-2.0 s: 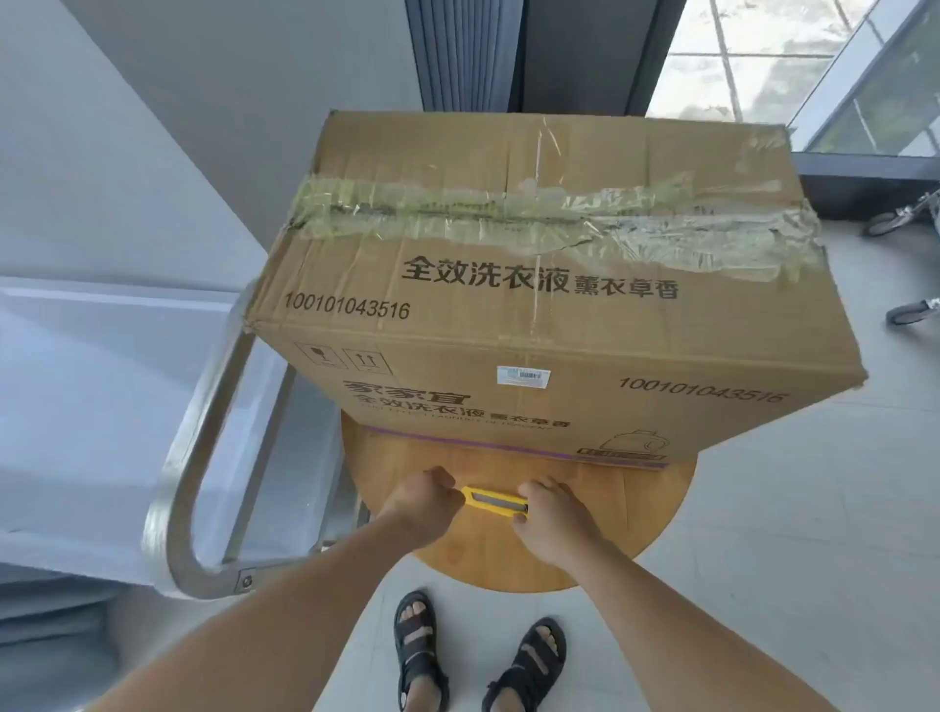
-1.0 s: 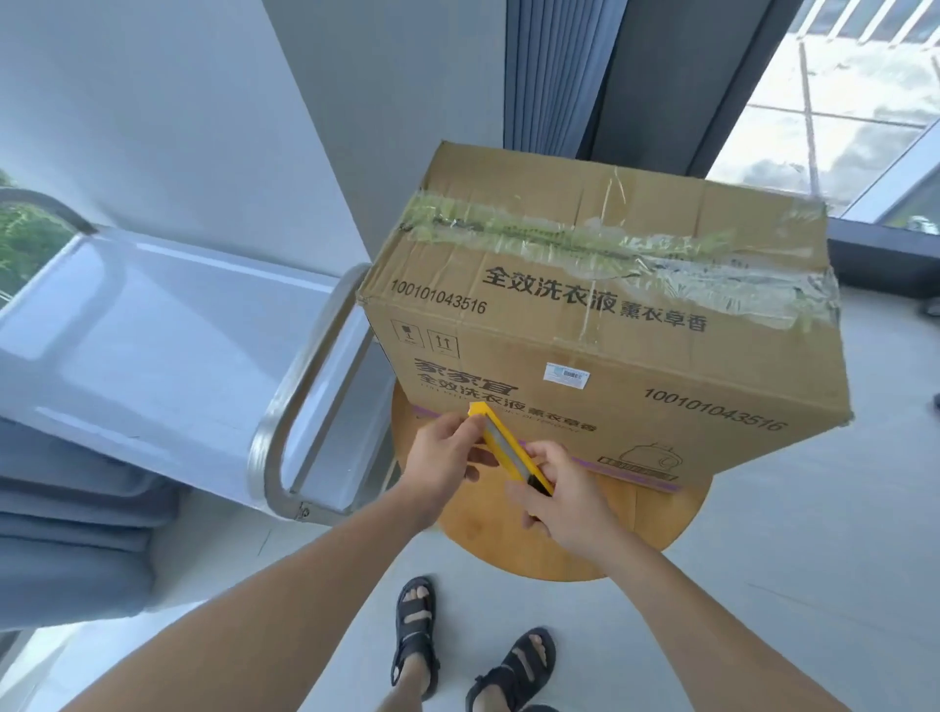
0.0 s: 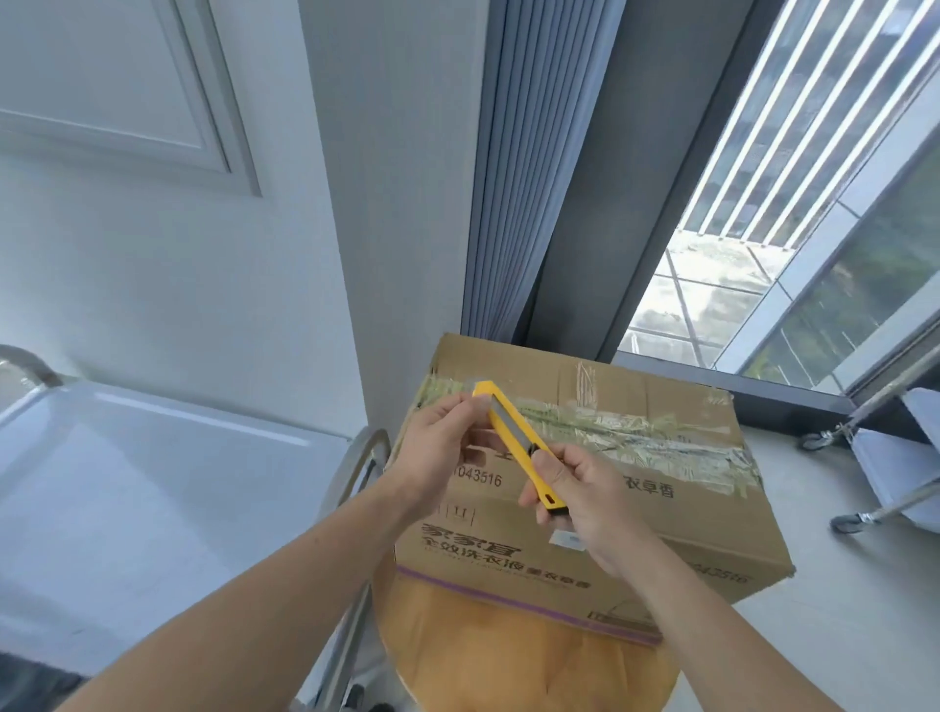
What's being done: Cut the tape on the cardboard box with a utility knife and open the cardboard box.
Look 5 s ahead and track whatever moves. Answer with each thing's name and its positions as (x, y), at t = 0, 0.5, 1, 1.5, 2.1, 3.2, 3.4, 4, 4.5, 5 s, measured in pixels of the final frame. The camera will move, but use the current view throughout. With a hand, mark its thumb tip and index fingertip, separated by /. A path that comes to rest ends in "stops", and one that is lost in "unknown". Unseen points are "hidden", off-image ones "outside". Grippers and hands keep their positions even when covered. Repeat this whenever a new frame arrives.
yellow utility knife: (520, 446) (490, 405) (495, 404) (456, 405) (442, 409) (428, 428) (425, 438) (443, 450) (485, 413) (499, 398)
left hand: (486, 400)/(498, 422) (465, 356)/(482, 384) (470, 355)/(480, 389) (442, 342)/(432, 347) (436, 347)/(442, 337) (434, 351)/(441, 340) (436, 350)/(441, 340) (432, 349)/(437, 340) (432, 383)/(427, 381) (430, 398)/(413, 404)
right hand: (536, 455)/(523, 465) (500, 412)/(485, 428) (479, 375)/(472, 385) (447, 387)/(444, 401) (436, 393)/(439, 408) (429, 425)/(426, 428) (429, 439)/(422, 436) (434, 434)/(434, 448) (472, 393)/(468, 402) (484, 391)/(477, 396)

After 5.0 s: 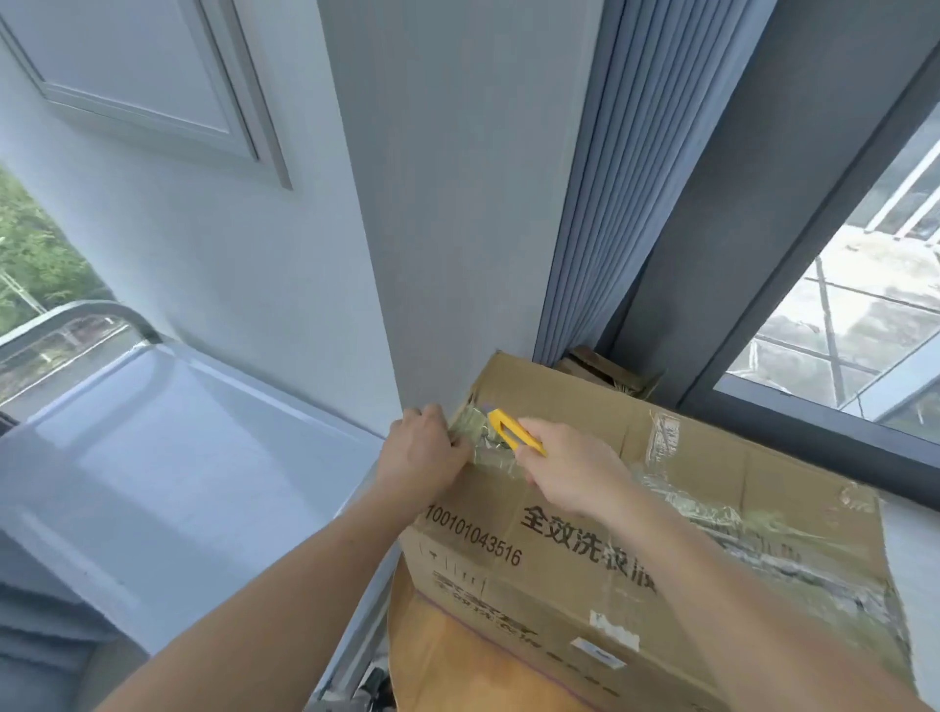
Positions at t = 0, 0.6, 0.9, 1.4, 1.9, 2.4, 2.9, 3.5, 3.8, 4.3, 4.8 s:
yellow utility knife: (538, 452) (511, 433) (505, 435) (506, 436) (507, 437) (508, 439) (508, 445) (512, 447) (518, 450) (532, 457) (533, 454)
large printed cardboard box: (646, 551) (627, 527) (620, 524) stops
left hand: (460, 432)/(441, 434) (459, 424)/(463, 419) (458, 429)/(463, 426) (456, 430)/(461, 434) (454, 431)/(458, 441) (452, 431)/(457, 439) (452, 429)/(456, 439) (450, 429)/(457, 427) (450, 430)/(451, 426) (449, 429)/(451, 419) (458, 442)/(459, 412)
right hand: (520, 441)/(512, 443) (509, 423)/(486, 420) (503, 424)/(485, 421) (506, 429)/(499, 432) (513, 430)/(499, 431) (510, 433)/(498, 431) (512, 433)/(497, 431) (511, 438)/(500, 435) (516, 441)/(504, 436) (537, 443)/(517, 439) (534, 442)/(515, 431)

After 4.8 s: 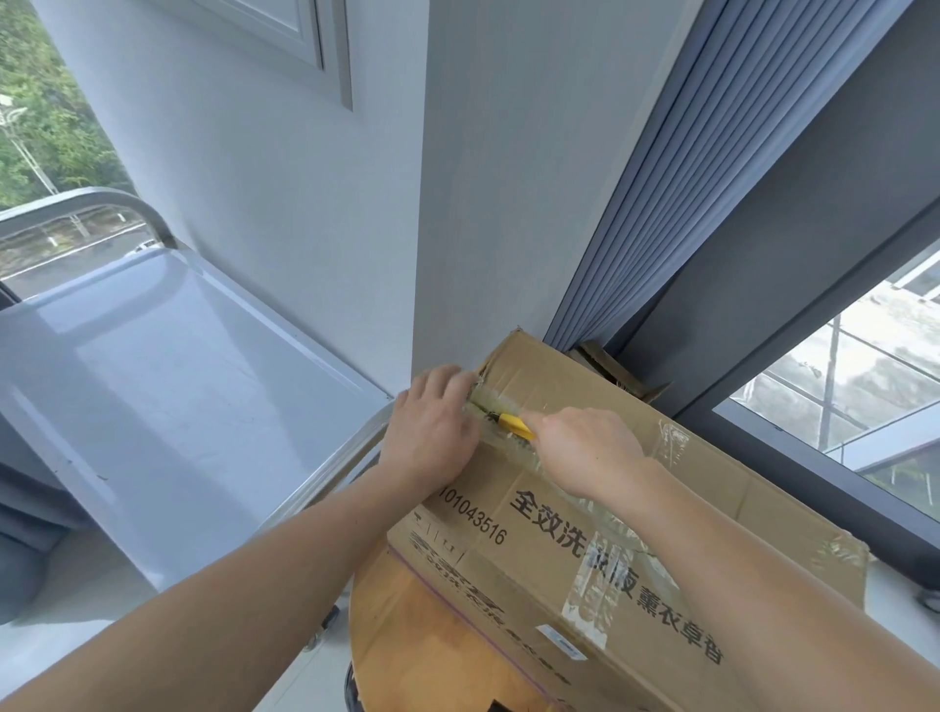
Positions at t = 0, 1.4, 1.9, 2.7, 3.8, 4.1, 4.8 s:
yellow utility knife: (540, 439) (548, 448) (574, 462) (610, 487) (705, 542) (718, 551) (795, 605)
large printed cardboard box: (613, 529) (609, 531) (606, 531) (608, 531) (627, 561) (620, 552) (615, 553)
left hand: (467, 412)/(473, 382) (484, 431)/(492, 385) (484, 430)/(492, 384) (532, 463)/(541, 407) (593, 490)/(605, 450) (610, 488)/(605, 449) (655, 511)/(660, 464)
right hand: (544, 427)/(525, 413) (552, 440)/(540, 433) (575, 454)/(555, 447) (618, 474)/(587, 470) (707, 537)/(704, 548) (723, 549)/(705, 552) (809, 598)/(804, 611)

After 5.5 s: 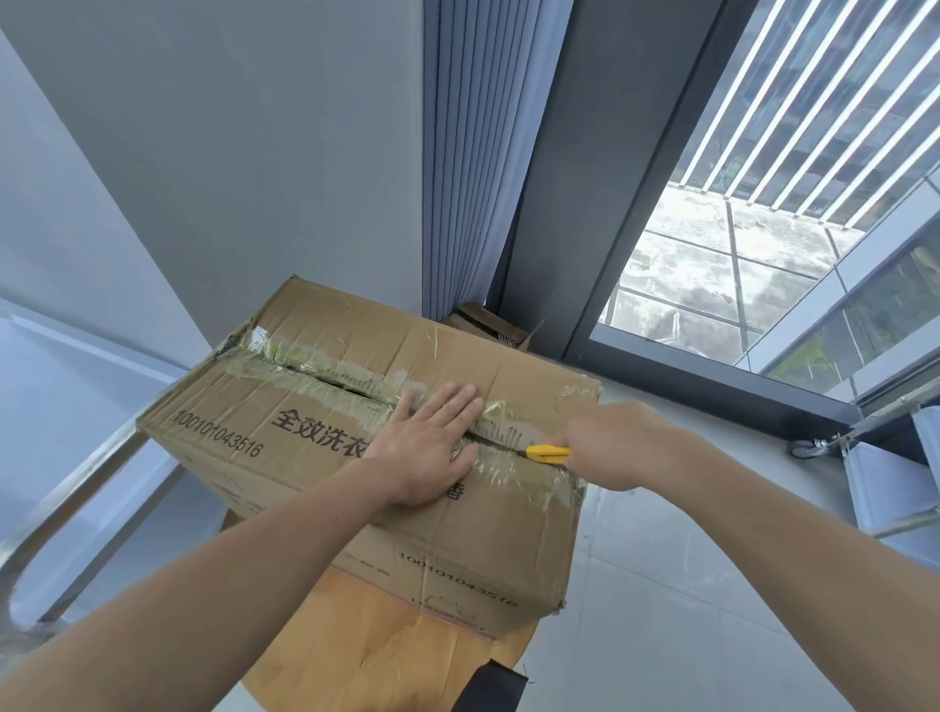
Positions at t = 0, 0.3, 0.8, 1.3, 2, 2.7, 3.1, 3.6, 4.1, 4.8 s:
yellow utility knife: (573, 457) (597, 461) (620, 471) (643, 489) (650, 482) (598, 519) (592, 514) (588, 521) (606, 549) (610, 547)
large printed cardboard box: (385, 448) (385, 450) (382, 450) (380, 447) (360, 430) (371, 427) (373, 428) (374, 427) (378, 425) (368, 425)
left hand: (476, 441)/(479, 392) (477, 441)/(480, 390) (525, 465)/(526, 448) (545, 471)/(528, 455) (543, 451)/(537, 443) (582, 424)/(600, 393) (591, 430)/(599, 397) (596, 433)/(603, 395) (595, 431)/(604, 395) (562, 469)/(552, 458)
right hand: (585, 445)/(587, 457) (607, 448)/(602, 461) (627, 459)/(618, 472) (655, 477)/(648, 498) (650, 478)/(645, 494) (598, 497)/(594, 516) (595, 512)/(588, 517) (597, 520)/(584, 525) (607, 533)/(597, 543) (603, 518)/(603, 539)

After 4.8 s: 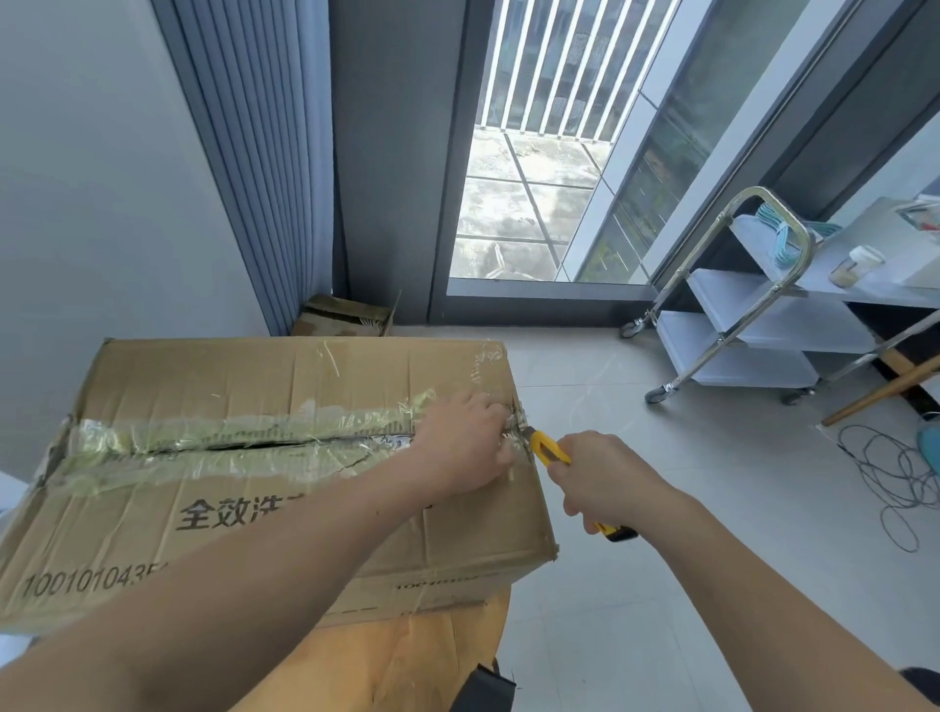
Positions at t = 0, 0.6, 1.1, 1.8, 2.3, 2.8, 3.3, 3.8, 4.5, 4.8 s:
yellow utility knife: (576, 483) (581, 493) (640, 509) (490, 599) outside outside outside stops
large printed cardboard box: (294, 477) (297, 477) (289, 481) (307, 519) stops
left hand: (511, 435)/(495, 428) (519, 445)/(501, 443) (509, 428)/(511, 409) (392, 477)/(401, 461) (420, 667)/(426, 673) outside outside/(275, 709) outside/(282, 708) (242, 678)/(255, 668) (213, 545)/(230, 501)
right hand: (563, 462)/(567, 479) (567, 473)/(569, 490) (609, 480)/(609, 491) (491, 573)/(465, 578) outside/(417, 676) outside outside/(348, 684) outside/(355, 700) (306, 690)/(313, 677) (309, 615)/(322, 576)

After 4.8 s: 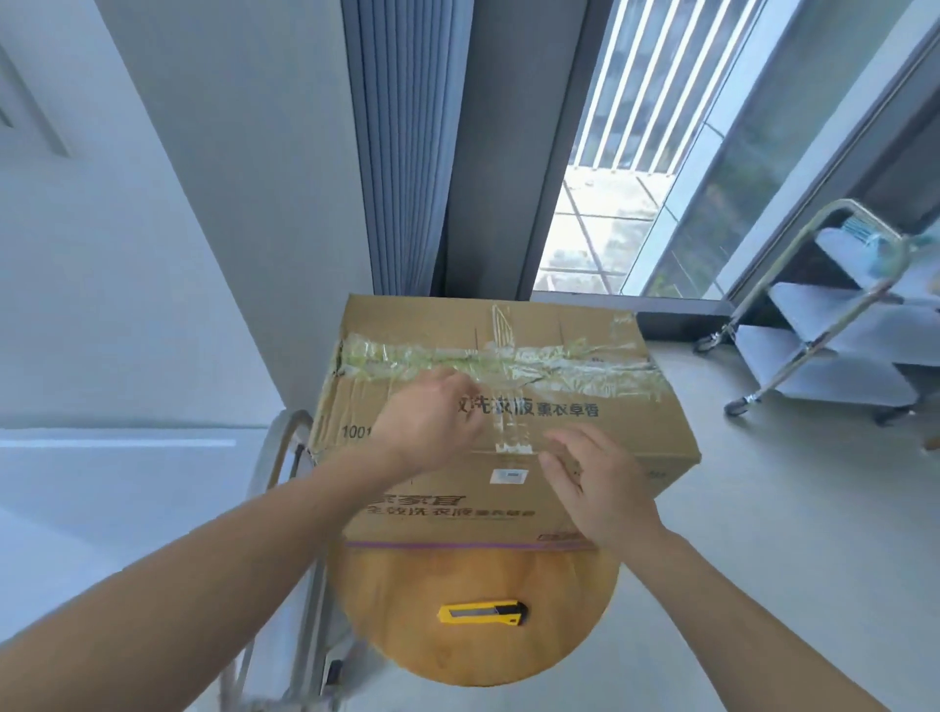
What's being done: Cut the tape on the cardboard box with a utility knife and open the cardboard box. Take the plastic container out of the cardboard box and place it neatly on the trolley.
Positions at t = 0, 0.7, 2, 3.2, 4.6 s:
large printed cardboard box: (502, 411) (527, 401) (511, 452) (529, 416) (519, 375)
left hand: (481, 402)/(478, 383) (493, 354)/(472, 356) (496, 513)/(486, 454) (495, 500)/(488, 488) (441, 276)/(465, 229)
right hand: (548, 449)/(543, 437) (553, 364)/(554, 360) (574, 505)/(572, 460) (552, 499)/(559, 485) (562, 264)/(559, 241)

